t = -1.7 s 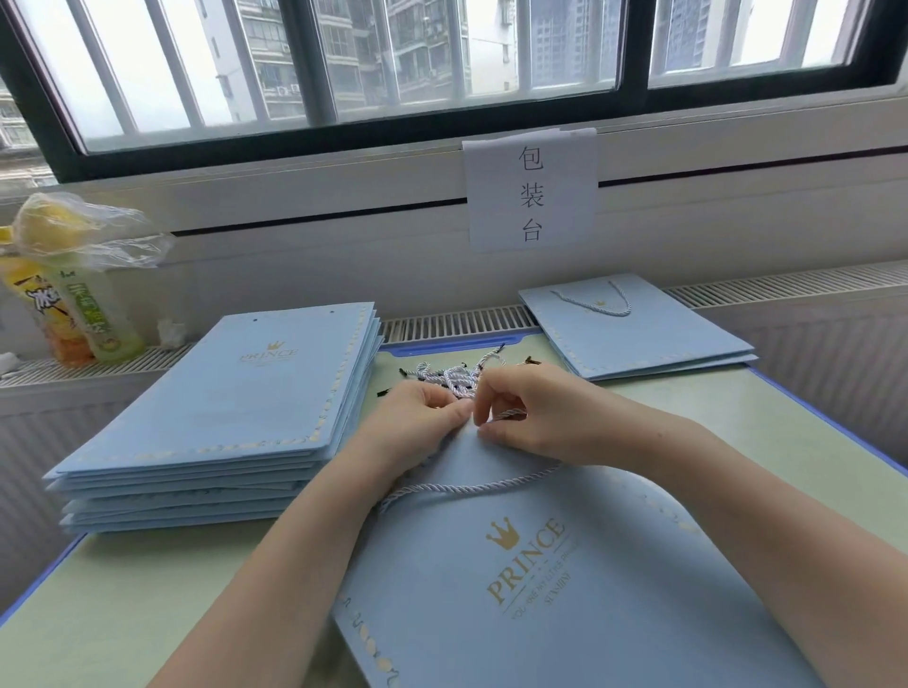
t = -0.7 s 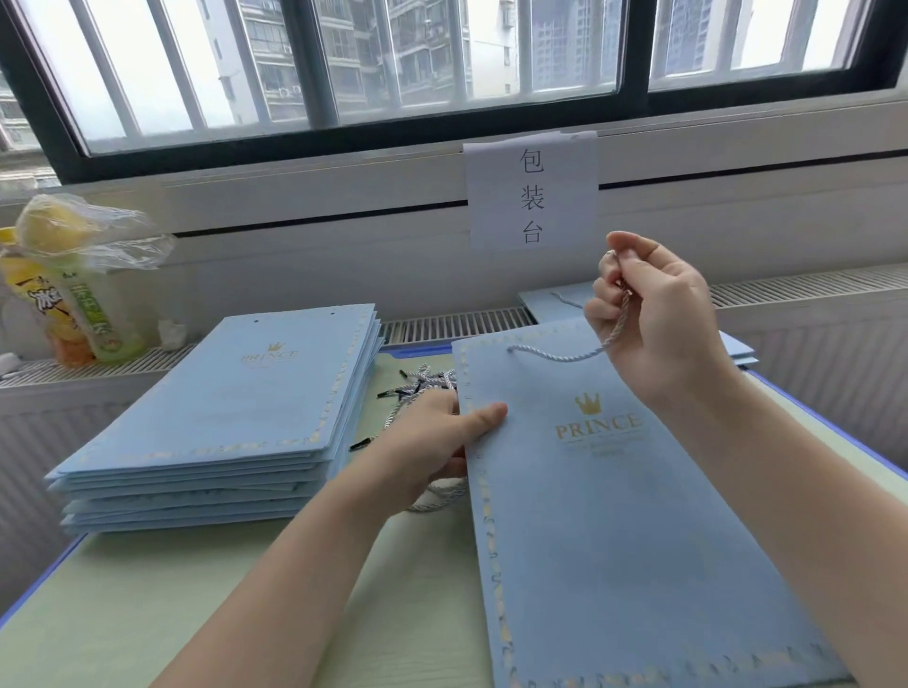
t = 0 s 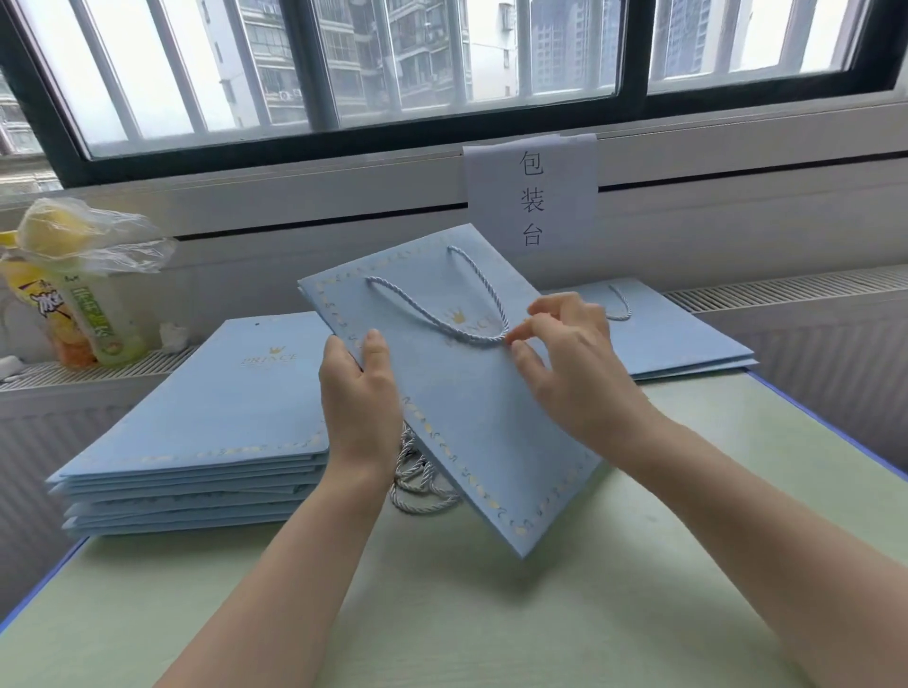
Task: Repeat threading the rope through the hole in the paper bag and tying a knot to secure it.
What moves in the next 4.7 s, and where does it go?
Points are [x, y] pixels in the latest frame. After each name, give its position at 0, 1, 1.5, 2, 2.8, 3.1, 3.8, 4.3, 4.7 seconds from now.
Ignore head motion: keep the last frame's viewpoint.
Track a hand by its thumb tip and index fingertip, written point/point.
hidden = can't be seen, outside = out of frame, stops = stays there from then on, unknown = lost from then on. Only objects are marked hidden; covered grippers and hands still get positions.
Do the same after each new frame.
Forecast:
light blue PRINCE paper bag: [461, 390] [497, 343] [521, 263] [565, 267] [511, 347] [448, 329] [446, 333] [483, 353] [561, 452]
silver twisted rope handle: [490, 339] [509, 258] [520, 231] hidden hidden hidden hidden hidden hidden
silver twisted rope handle: hidden hidden hidden hidden hidden hidden [543, 397] [629, 417] [614, 324]
left hand: [370, 323]/[370, 361] [463, 335]/[464, 308] [445, 328]/[459, 310] [384, 331]/[401, 315] [424, 334]/[445, 346] [380, 333]/[397, 336] [386, 341]/[408, 325] [424, 374]/[419, 361] [456, 384]/[497, 367]
right hand: [517, 345]/[507, 345] [442, 384]/[491, 270] [535, 311]/[516, 256] [630, 212]/[630, 188] [619, 274]/[577, 289] [520, 381]/[507, 372] [589, 331]/[574, 334] [665, 297]/[646, 283] [634, 306]/[623, 321]

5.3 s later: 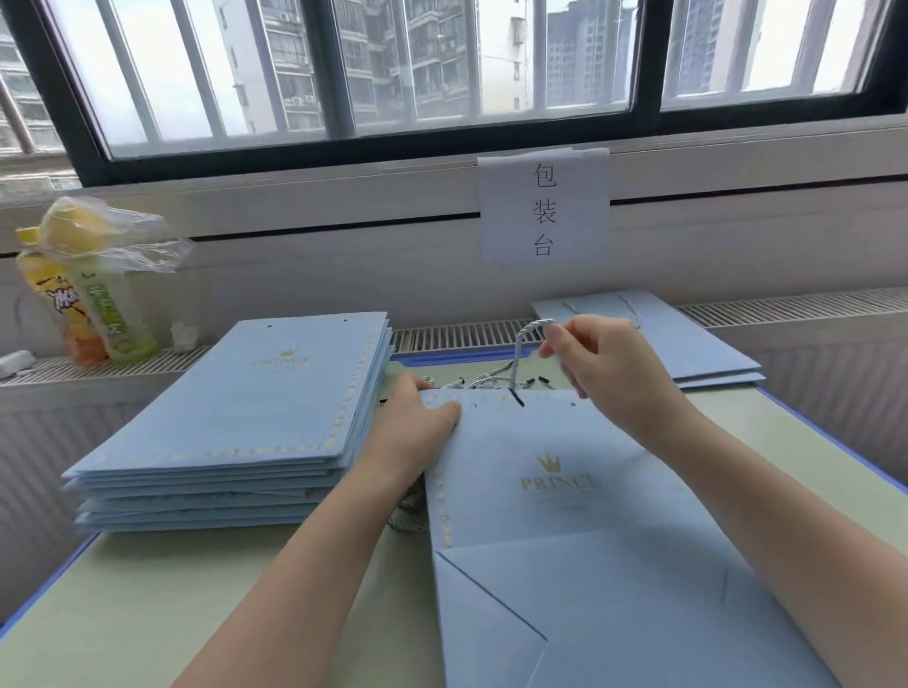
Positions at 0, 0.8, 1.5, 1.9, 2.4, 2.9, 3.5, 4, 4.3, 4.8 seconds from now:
light blue PRINCE paper bag: [589, 546] [582, 559] [582, 559] [582, 559] [576, 560] [568, 571] [575, 586] [574, 579] stops
silver twisted rope handle: [519, 348] [522, 364] [526, 354] [498, 431] [513, 435] [593, 420] [636, 437] [638, 441] [640, 448] [706, 499]
left hand: [452, 398]/[437, 385] [504, 378]/[501, 387] [425, 372]/[442, 365] [489, 376]/[487, 405] [458, 406]/[457, 385] [458, 406]/[462, 382] [453, 387]/[464, 393] [449, 390]/[467, 367] [451, 385]/[478, 369] [442, 373]/[469, 368]
right hand: [548, 321]/[543, 360] [523, 370]/[493, 363] [592, 315]/[560, 310] [480, 398]/[472, 394] [497, 395]/[484, 391] [481, 399]/[461, 401] [484, 392]/[475, 396] [478, 395]/[478, 397] [476, 399]/[482, 406] [465, 394]/[459, 383]

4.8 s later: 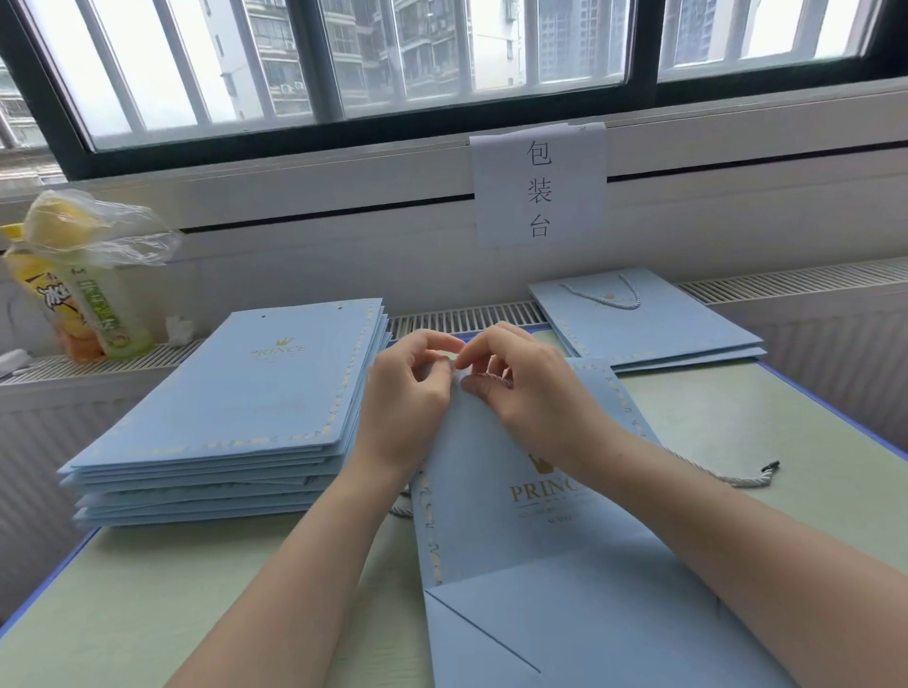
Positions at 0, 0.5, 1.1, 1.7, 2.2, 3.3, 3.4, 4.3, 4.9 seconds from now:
light blue PRINCE paper bag: [575, 556] [576, 562] [578, 581] [580, 573] [584, 568] [576, 582] [576, 580] [575, 580] [572, 589]
silver twisted rope handle: [709, 474] [745, 484] [729, 481] [480, 395] [481, 373] [533, 345] [529, 348] [534, 420] [523, 495]
left hand: [438, 356]/[466, 351] [440, 344]/[445, 368] [445, 354]/[426, 402] [439, 351]/[410, 394] [459, 371]/[435, 404] [463, 390]/[477, 380] [461, 391]/[476, 387] [490, 405]/[499, 397] [496, 384]/[482, 395]
right hand: [463, 377]/[456, 366] [456, 381]/[456, 356] [435, 394]/[442, 371] [453, 403]/[464, 389] [496, 335]/[496, 344] [590, 283]/[577, 287] [590, 289]/[583, 288] [572, 278]/[553, 282] [516, 368]/[508, 373]

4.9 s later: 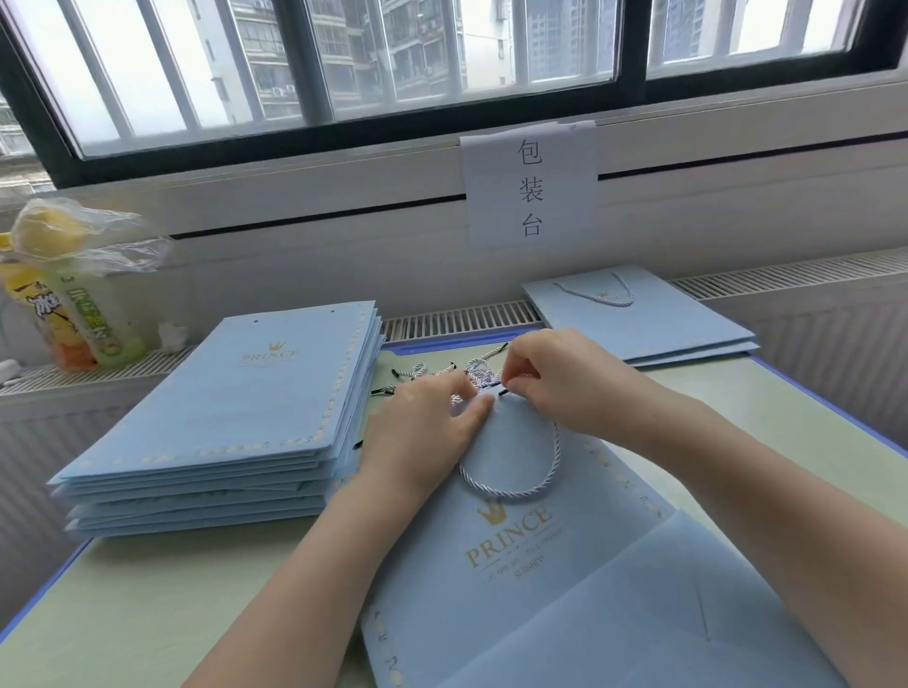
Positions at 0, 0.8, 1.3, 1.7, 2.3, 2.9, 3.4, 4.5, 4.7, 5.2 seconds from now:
silver twisted rope handle: [518, 495] [524, 503] [524, 506] [520, 507] [512, 498] [510, 501] [513, 506] [502, 519] [501, 518] [497, 528]
left hand: [488, 385]/[475, 396] [492, 401]/[481, 414] [475, 413]/[488, 416] [486, 403]/[489, 407] [482, 408]/[481, 416] [467, 407]/[481, 411] [466, 402]/[481, 410] [469, 395]/[479, 404] [462, 393]/[475, 396] [461, 408]/[482, 400]
right hand: [508, 369]/[500, 373] [484, 387]/[475, 389] [491, 408]/[481, 406] [468, 404]/[479, 420] [491, 385]/[477, 386] [492, 385]/[491, 397] [481, 395]/[484, 399] [473, 400]/[473, 402] [467, 391]/[473, 379] [466, 386]/[466, 386]

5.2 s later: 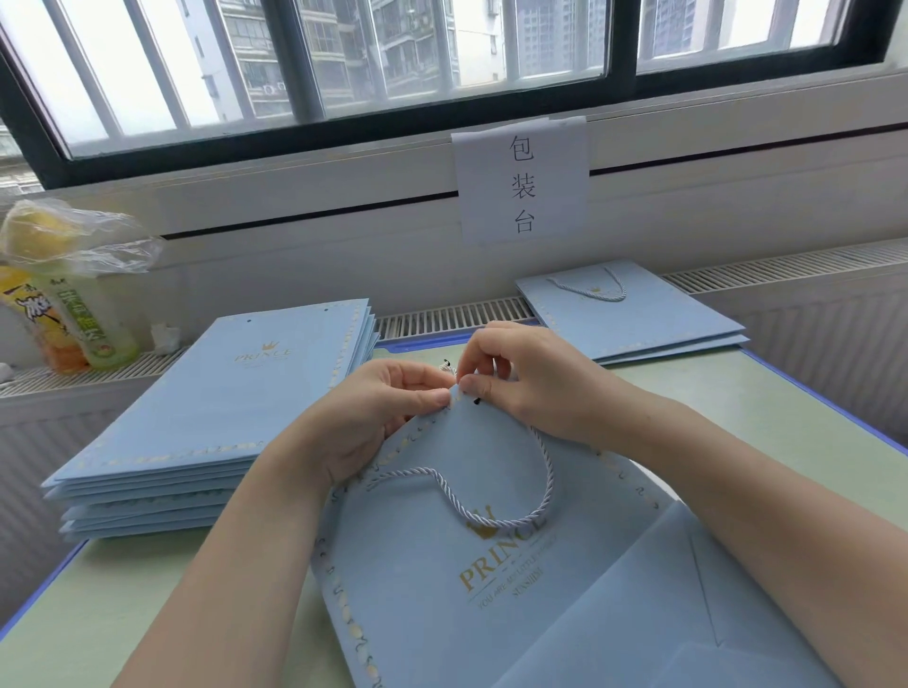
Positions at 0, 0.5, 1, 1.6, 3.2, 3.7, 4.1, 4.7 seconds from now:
light blue PRINCE paper bag: [560, 596] [564, 597] [556, 601] [546, 583] [607, 458] [538, 360] [547, 395] [560, 449]
silver twisted rope handle: [491, 522] [496, 523] [490, 531] [433, 527] [550, 418] [487, 333] hidden hidden
left hand: [454, 404]/[475, 396] [464, 411]/[471, 409] [455, 413]/[462, 418] [427, 376]/[439, 382] [406, 347]/[401, 337] [439, 367]/[459, 384] unknown
right hand: [459, 382]/[459, 382] [453, 425]/[461, 409] [454, 479]/[463, 474] [436, 561]/[448, 540] [628, 300]/[602, 306] [606, 238]/[579, 250] [474, 324]/[540, 276] [606, 289]/[578, 280]

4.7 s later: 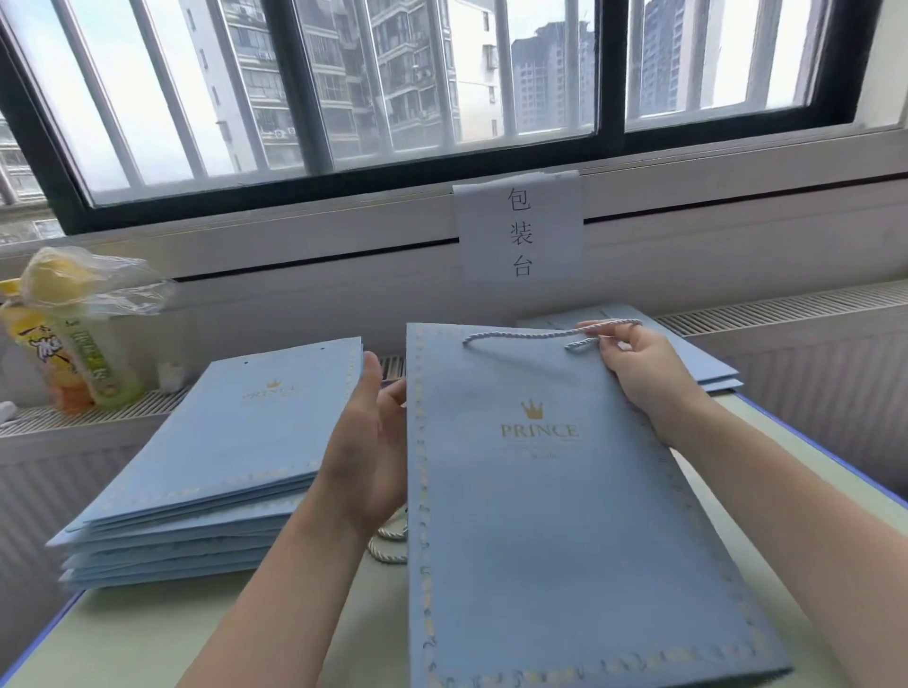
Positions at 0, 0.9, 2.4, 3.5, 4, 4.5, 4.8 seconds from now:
light blue PRINCE paper bag: [560, 496] [537, 492] [567, 610] [525, 373] [465, 329] [588, 315] [611, 340]
silver twisted rope handle: [575, 331] [518, 438] [563, 575] [554, 337] [455, 295] [573, 298] [596, 327]
left hand: [385, 348]/[459, 379] [409, 393]/[416, 371] [483, 423]/[488, 440] [438, 397]/[451, 391] [406, 368]/[416, 361] [441, 384]/[472, 408] [461, 405]/[483, 421]
right hand: [601, 336]/[574, 328] [595, 310]/[577, 296] [491, 392]/[528, 433] [617, 320]/[584, 340] [470, 412]/[453, 418] [611, 352]/[599, 372] [645, 368]/[644, 375]

